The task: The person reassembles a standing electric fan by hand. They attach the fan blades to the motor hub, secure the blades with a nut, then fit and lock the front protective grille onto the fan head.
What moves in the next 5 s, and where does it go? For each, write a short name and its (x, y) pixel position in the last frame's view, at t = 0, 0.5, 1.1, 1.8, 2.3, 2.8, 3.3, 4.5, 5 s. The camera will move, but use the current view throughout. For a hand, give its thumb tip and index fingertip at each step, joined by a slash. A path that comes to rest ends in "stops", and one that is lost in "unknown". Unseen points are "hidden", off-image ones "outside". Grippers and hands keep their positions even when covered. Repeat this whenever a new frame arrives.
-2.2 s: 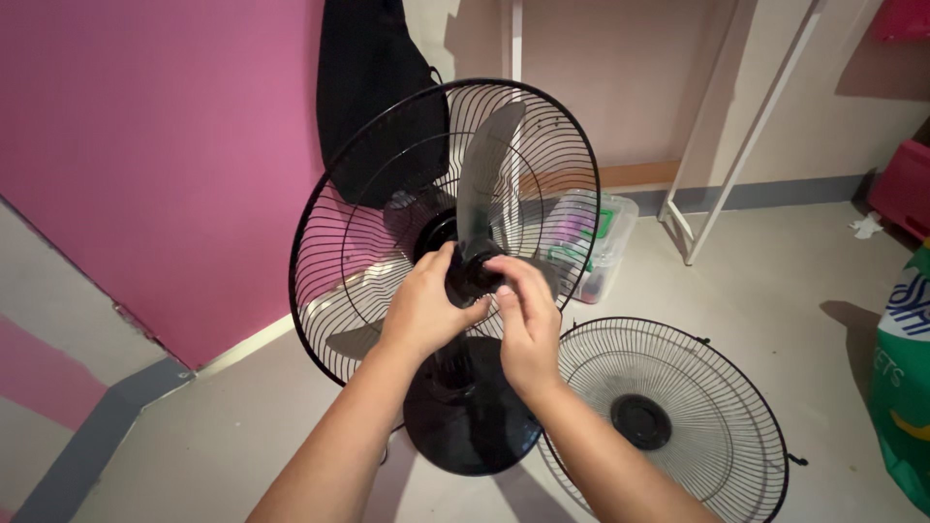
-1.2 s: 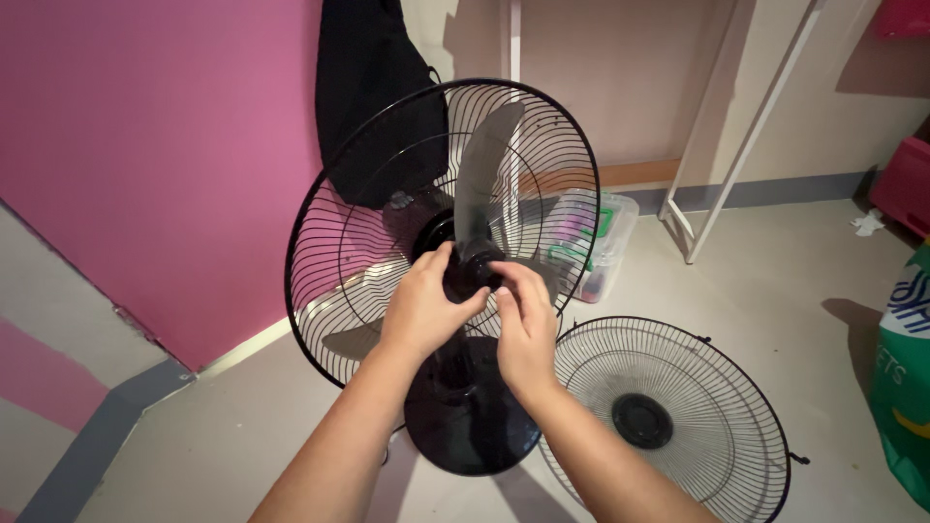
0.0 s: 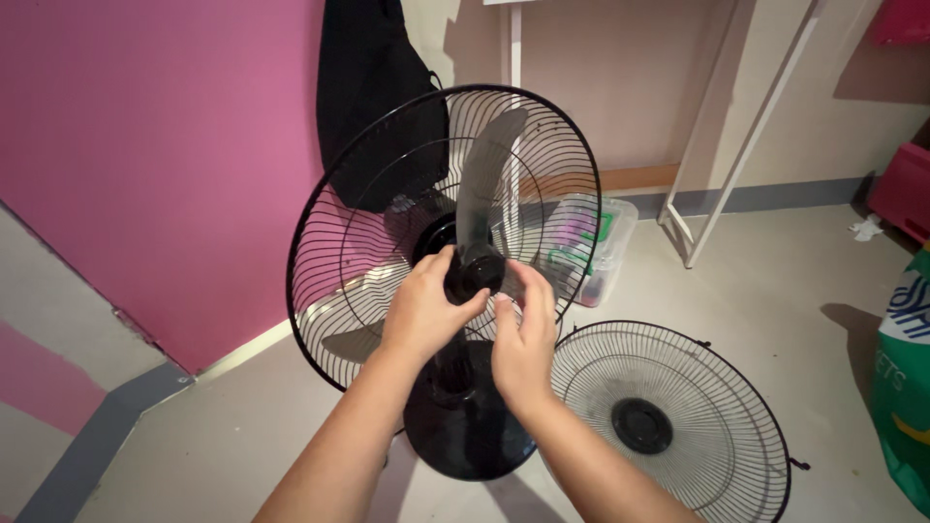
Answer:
left hand: (487, 295)/(447, 243) (488, 305)/(446, 245) (460, 304)/(451, 247) (475, 303)/(454, 241) (473, 301)/(453, 241) (474, 304)/(456, 242) (474, 302)/(458, 242) (676, 317)/(683, 307) (636, 386)/(635, 369)
right hand: (501, 297)/(505, 265) (485, 281)/(498, 293) (475, 293)/(496, 271) (477, 282)/(505, 304) (476, 294)/(500, 283) (476, 276)/(497, 301) (474, 284)/(502, 294) (650, 329)/(645, 323) (693, 394)/(692, 394)

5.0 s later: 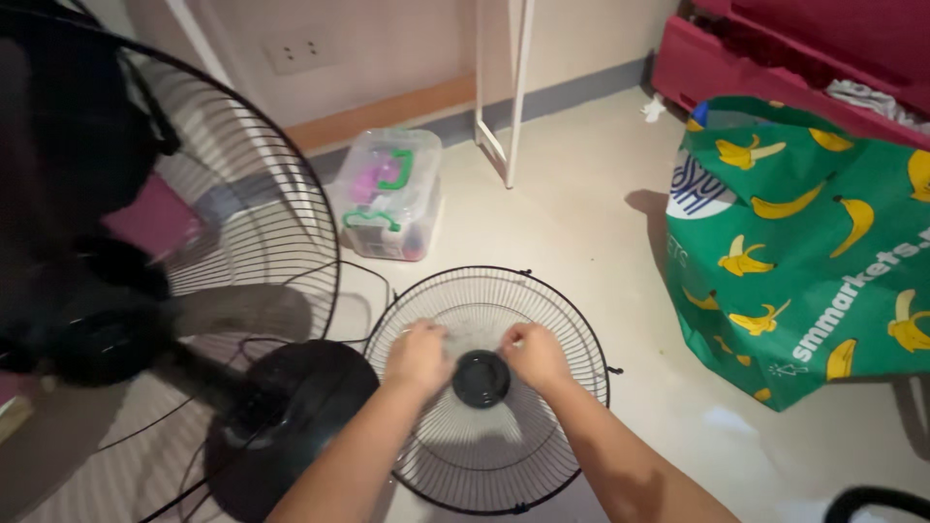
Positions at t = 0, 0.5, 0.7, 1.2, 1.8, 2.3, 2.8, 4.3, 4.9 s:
black wire front fan grille: (481, 379) (479, 381) (479, 381) (485, 380) (492, 358) (497, 343) (423, 358) (59, 459) outside
left hand: (446, 357)/(445, 337) (412, 378)/(381, 350) (401, 383)/(360, 355) (392, 372)/(362, 368) (388, 308)/(386, 299) (291, 286)/(249, 317) outside outside outside
right hand: (507, 343)/(508, 342) (581, 399)/(575, 384) (582, 397)/(577, 381) (592, 388)/(607, 373) (592, 376)/(604, 365) (663, 278)/(643, 276) (742, 47)/(716, 63) (185, 46)/(205, 104) (206, 45)/(225, 103)

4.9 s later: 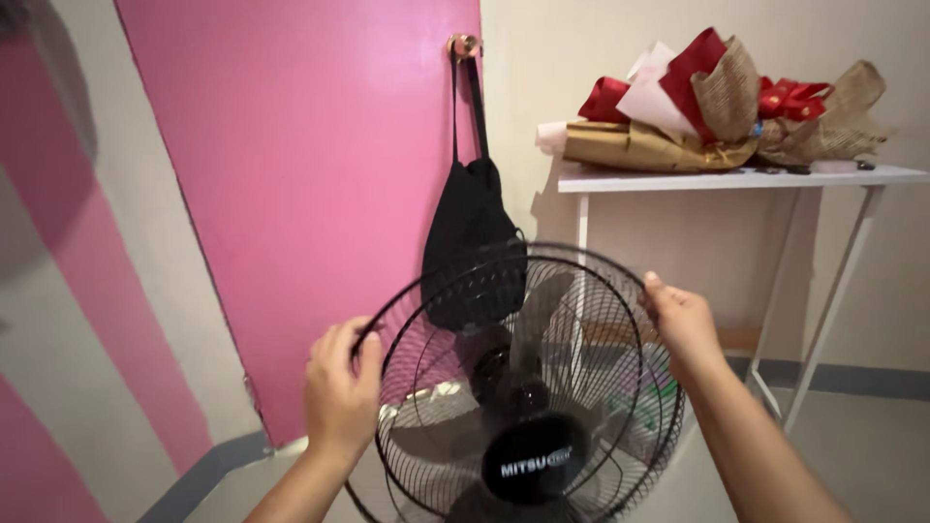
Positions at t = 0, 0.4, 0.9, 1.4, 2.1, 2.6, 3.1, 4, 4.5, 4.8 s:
black wire front fan grille: (535, 459) (547, 443) (548, 429) (540, 429) (546, 445) (764, 519) (764, 519) outside outside outside
left hand: (367, 337)/(366, 323) (408, 315)/(410, 315) (409, 300)/(407, 304) (413, 296)/(407, 298) (419, 313)/(411, 315) (565, 492)/(545, 416) outside outside outside outside
right hand: (651, 278)/(643, 307) (646, 275)/(636, 298) (644, 276)/(631, 276) (612, 293)/(616, 274) (606, 307)/(612, 283) (615, 319)/(634, 289) (749, 513)/(761, 491) outside outside outside

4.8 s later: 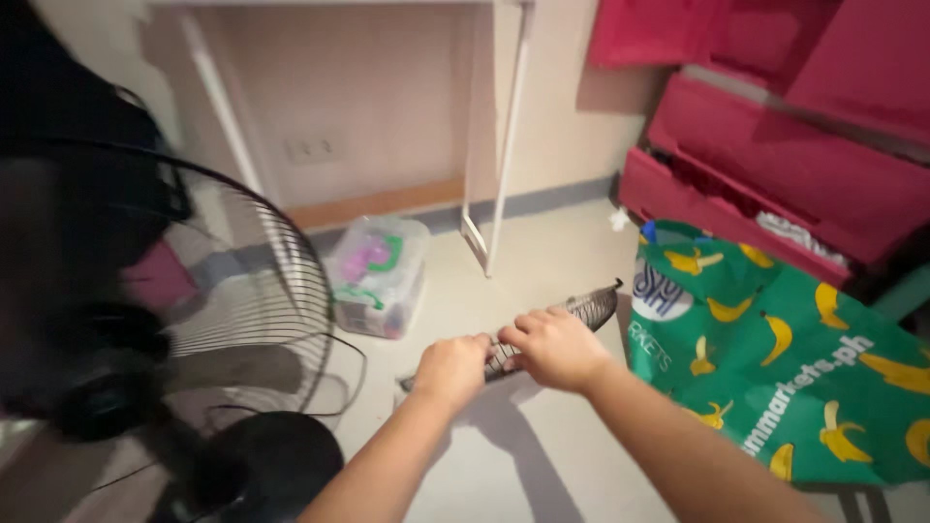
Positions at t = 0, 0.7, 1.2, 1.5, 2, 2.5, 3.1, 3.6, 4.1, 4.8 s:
black wire front fan grille: (509, 349) hidden hidden hidden hidden outside outside outside outside outside
left hand: (485, 354)/(483, 355) outside outside outside outside outside outside outside outside outside
right hand: (509, 367)/(507, 342) (124, 238)/(152, 209) (147, 191)/(206, 240) outside/(37, 247) outside (231, 174)/(251, 150) (143, 206)/(157, 144) (106, 183)/(112, 124) (134, 194)/(136, 138) (209, 239)/(237, 173)

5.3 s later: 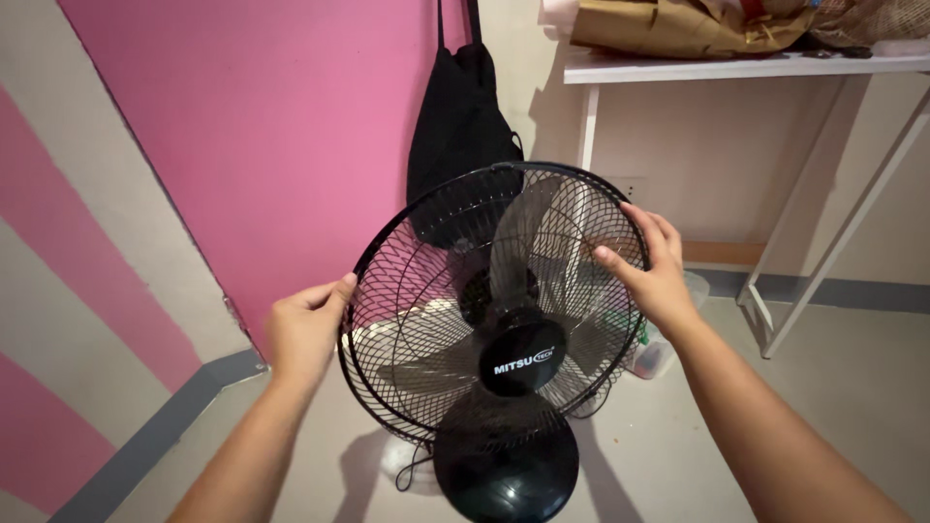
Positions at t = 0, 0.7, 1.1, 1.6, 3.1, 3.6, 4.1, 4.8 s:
left hand: (350, 281)/(343, 287) (352, 298)/(351, 294) (417, 328)/(342, 297) (417, 328)/(340, 289) (598, 318)/(629, 209) (616, 293)/(623, 195) (618, 291)/(627, 194) (628, 293)/(626, 199)
right hand: (599, 253)/(625, 208) (616, 258)/(643, 211) (631, 272)/(663, 234) (632, 270)/(646, 248) (621, 282)/(656, 239) (624, 284)/(656, 243) (623, 286)/(653, 247) (626, 286)/(644, 239)

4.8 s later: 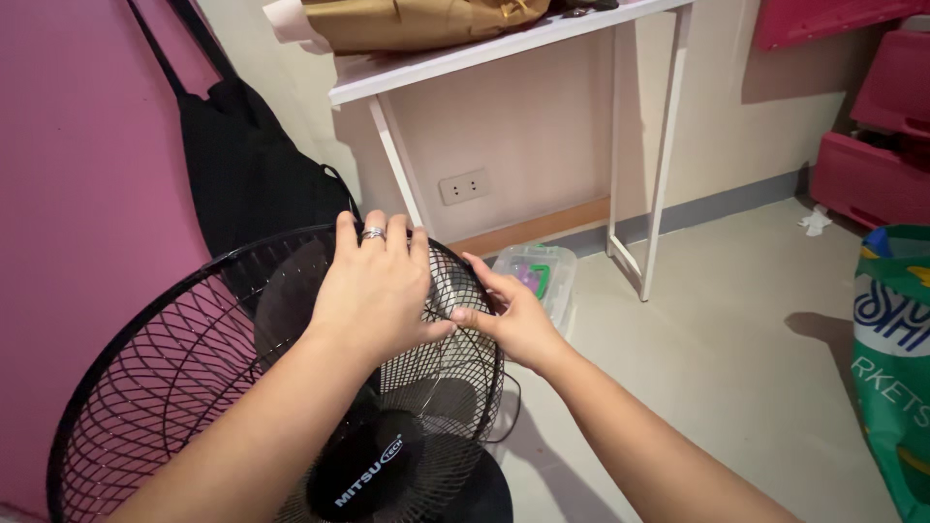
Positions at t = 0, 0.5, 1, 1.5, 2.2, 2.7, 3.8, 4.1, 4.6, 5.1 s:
black wire front fan grille: (366, 465) (362, 467) (364, 463) (350, 480) (289, 482) (298, 500) (311, 487) (277, 511) (314, 487) (321, 472)
left hand: (447, 333)/(410, 228) (444, 331)/(412, 226) (445, 330)/(406, 227) (399, 321)/(379, 247) (138, 505)/(16, 467) outside/(99, 517) outside/(130, 512) outside outside/(120, 522) outside/(115, 522)
right hand: (454, 317)/(464, 254) (453, 317)/(459, 258) (453, 314)/(464, 256) (431, 307)/(440, 244) (142, 513)/(55, 445) outside/(45, 497) outside outside outside outside

